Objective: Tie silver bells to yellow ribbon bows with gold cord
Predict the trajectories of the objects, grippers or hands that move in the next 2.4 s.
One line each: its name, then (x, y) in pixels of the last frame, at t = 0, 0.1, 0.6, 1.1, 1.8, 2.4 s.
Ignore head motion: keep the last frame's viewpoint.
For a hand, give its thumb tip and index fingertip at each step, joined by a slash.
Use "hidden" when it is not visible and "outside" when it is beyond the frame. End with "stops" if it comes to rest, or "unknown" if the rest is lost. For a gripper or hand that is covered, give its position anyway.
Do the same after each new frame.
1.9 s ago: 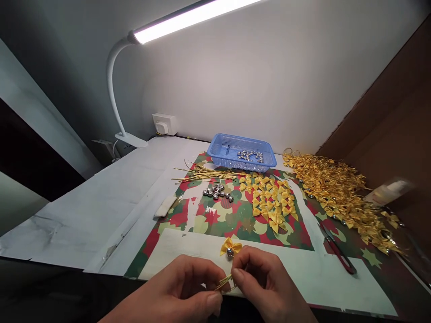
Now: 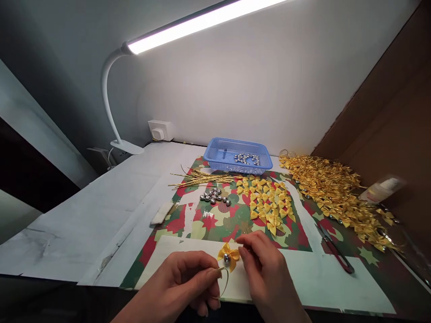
yellow ribbon bow with silver bell: (228, 257) (228, 257) (228, 257) (235, 249) (193, 267) (198, 264)
gold cord: (226, 275) (229, 275) (228, 279) (218, 287) (190, 300) (194, 284)
left hand: (228, 266)/(222, 288) (230, 268)/(226, 289) (234, 276)/(230, 301) (218, 282)/(210, 308) (198, 289)/(195, 308) (198, 277)/(193, 295)
right hand: (242, 250)/(231, 253) (235, 260)/(228, 267) (232, 268)/(232, 279) (241, 251)/(241, 263) (221, 236)/(216, 241) (211, 255)/(212, 272)

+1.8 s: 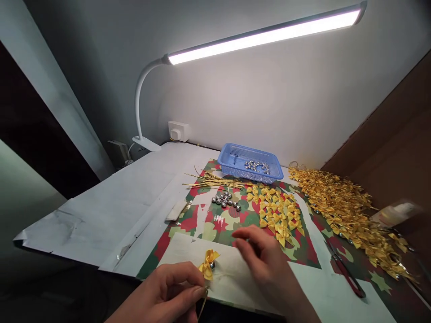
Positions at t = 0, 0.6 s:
gold cord: (205, 296) (214, 279)
left hand: (214, 285)/(208, 305) (217, 273)/(212, 290)
right hand: (235, 238)/(229, 242) (229, 254)/(226, 272)

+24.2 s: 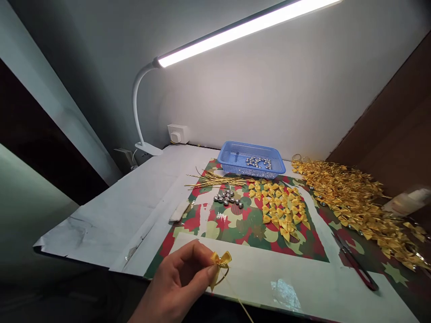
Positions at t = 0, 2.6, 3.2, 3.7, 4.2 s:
yellow ribbon bow with silver bell: (220, 265) (226, 253) (223, 253) stops
left hand: (220, 261)/(210, 277) (233, 260)/(234, 274) (228, 258)/(225, 273) (220, 251)/(217, 267) (222, 254)/(223, 274)

